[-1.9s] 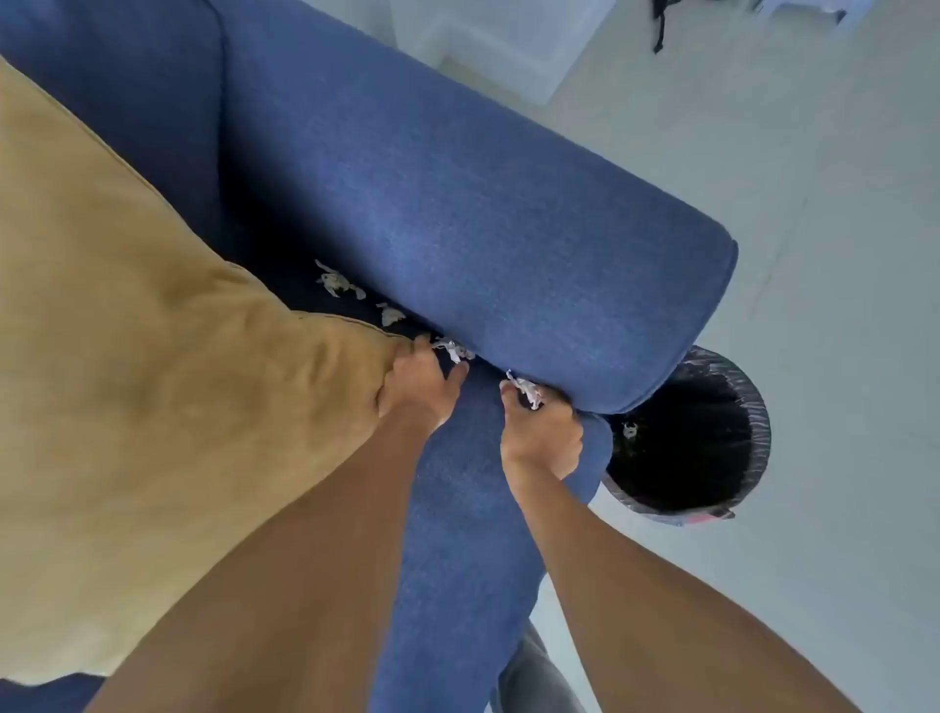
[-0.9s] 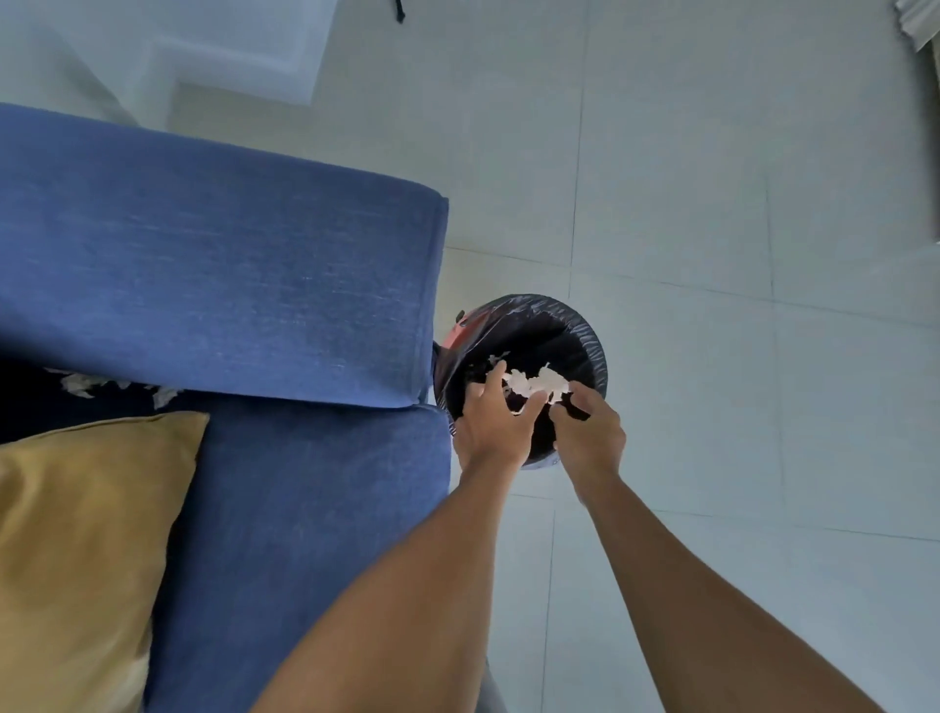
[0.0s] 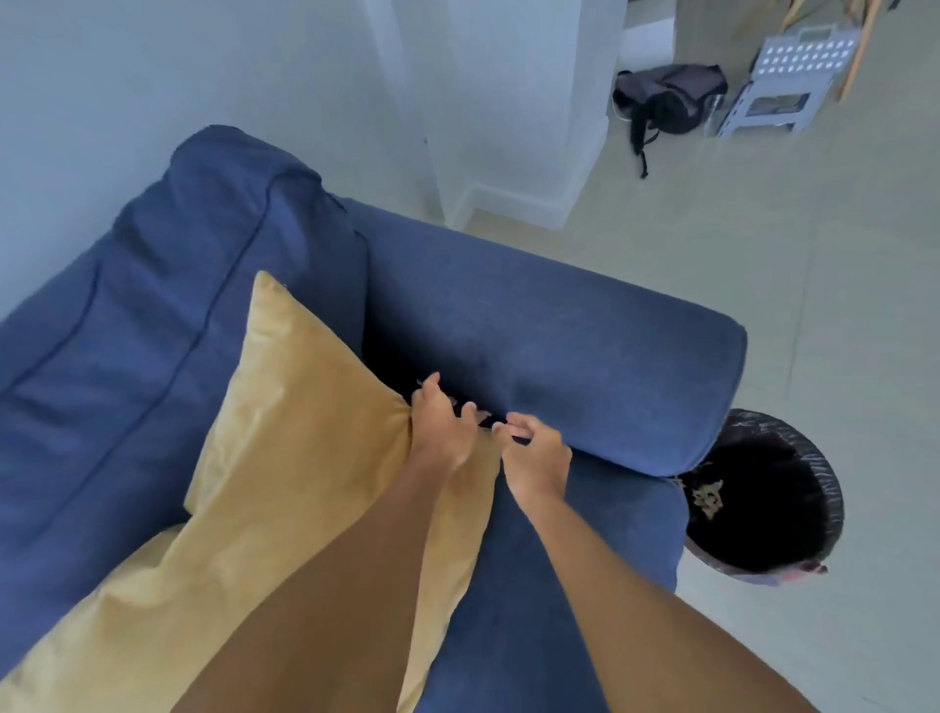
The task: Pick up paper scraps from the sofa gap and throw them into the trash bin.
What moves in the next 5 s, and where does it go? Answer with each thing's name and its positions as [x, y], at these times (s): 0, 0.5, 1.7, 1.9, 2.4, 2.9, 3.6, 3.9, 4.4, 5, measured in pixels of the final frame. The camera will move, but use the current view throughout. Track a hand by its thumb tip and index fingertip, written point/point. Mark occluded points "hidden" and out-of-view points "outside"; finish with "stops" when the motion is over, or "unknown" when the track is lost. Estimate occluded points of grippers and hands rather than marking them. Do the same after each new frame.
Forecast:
white paper scrap: [436, 393] [432, 391] [780, 488] [769, 477] hidden hidden hidden hidden hidden hidden
white paper scrap: [480, 416] [479, 412] [824, 493] [797, 484] hidden hidden hidden hidden hidden hidden
thin white paper strip: hidden hidden hidden hidden hidden [532, 454] [451, 415] [453, 410] [583, 457] [828, 506]
tiny white paper scrap: hidden hidden [479, 412] [479, 412] [479, 412] [479, 412] [479, 412] [478, 410] [625, 465] [851, 505]
left hand: [463, 406]/[430, 379] [459, 399]/[424, 395] [799, 506]/[776, 506] [792, 497]/[754, 460] [748, 490]/[733, 485] [521, 432]/[520, 438] [438, 407]/[440, 400] [445, 403]/[445, 397] [583, 460]/[588, 452] [828, 485]/[831, 486]
right hand: [501, 423]/[507, 416] [468, 410]/[491, 423] [830, 509]/[823, 520] [804, 501]/[829, 494] [779, 494]/[774, 483] [628, 507]/[618, 496] [470, 409]/[483, 416] [477, 411]/[481, 416] [632, 470]/[634, 472] [857, 502]/[856, 500]

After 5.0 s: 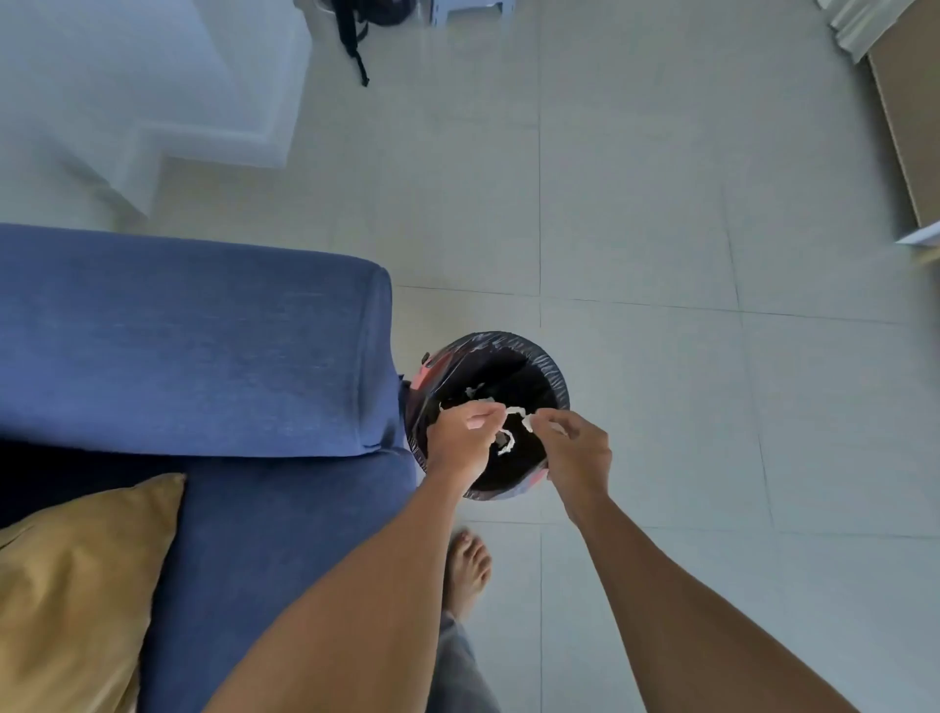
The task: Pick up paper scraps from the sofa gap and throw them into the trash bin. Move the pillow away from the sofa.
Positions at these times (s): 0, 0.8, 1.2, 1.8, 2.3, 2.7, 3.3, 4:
yellow pillow: [76, 603] [76, 603] [76, 603] [76, 603] outside outside outside outside
left hand: [505, 411]/[508, 411] [441, 434]/[418, 419] outside outside outside unknown
right hand: [532, 418]/[534, 414] [474, 400]/[466, 408] [125, 553]/[176, 536] outside outside unknown

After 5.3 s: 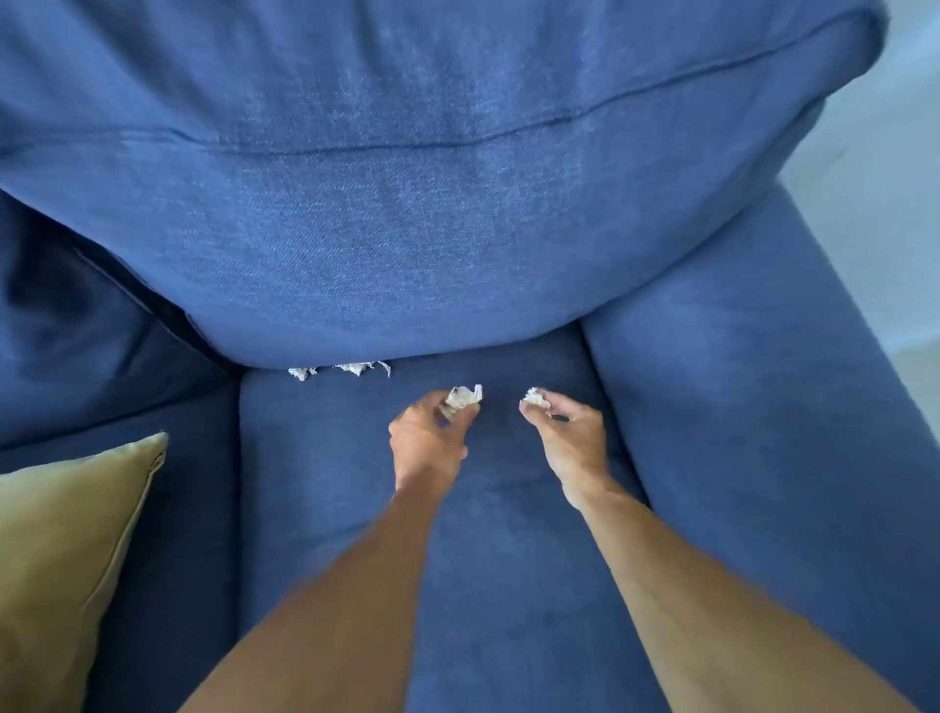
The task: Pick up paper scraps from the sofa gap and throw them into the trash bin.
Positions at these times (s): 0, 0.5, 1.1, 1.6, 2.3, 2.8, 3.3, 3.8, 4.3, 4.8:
white paper scrap: [464, 395] outside outside hidden hidden hidden hidden hidden hidden hidden
white paper scrap: [536, 398] outside outside hidden hidden hidden hidden hidden hidden hidden
white paper scrap: [301, 373] [301, 373] [301, 373] [301, 373] [301, 373] [303, 371] [305, 400] [635, 682] outside hidden
white paper scrap: [361, 368] [361, 368] [361, 368] [361, 368] [361, 368] [358, 367] [375, 390] outside outside hidden
left hand: [475, 402]/[466, 407] outside outside outside [250, 454]/[207, 426] [316, 368]/[297, 373] [310, 392]/[308, 402] [658, 688]/[643, 678] outside outside
right hand: [523, 404]/[526, 394] outside outside outside [332, 449]/[371, 424] [336, 368]/[368, 369] [365, 390]/[369, 398] [708, 710]/outside outside outside

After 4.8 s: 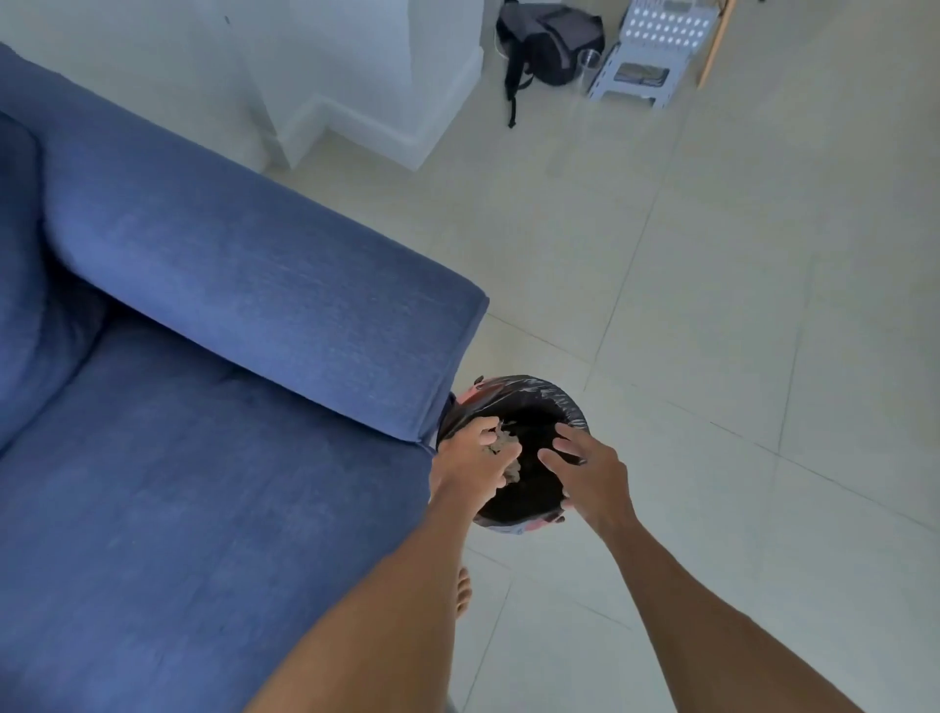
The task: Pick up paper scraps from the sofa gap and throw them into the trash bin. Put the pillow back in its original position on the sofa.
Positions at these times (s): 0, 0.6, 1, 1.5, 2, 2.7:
yellow pillow: outside outside outside outside outside [5, 555]
left hand: [521, 440]/[500, 416] outside unknown
right hand: [542, 450]/[558, 423] outside/[16, 701] outside outside outside outside

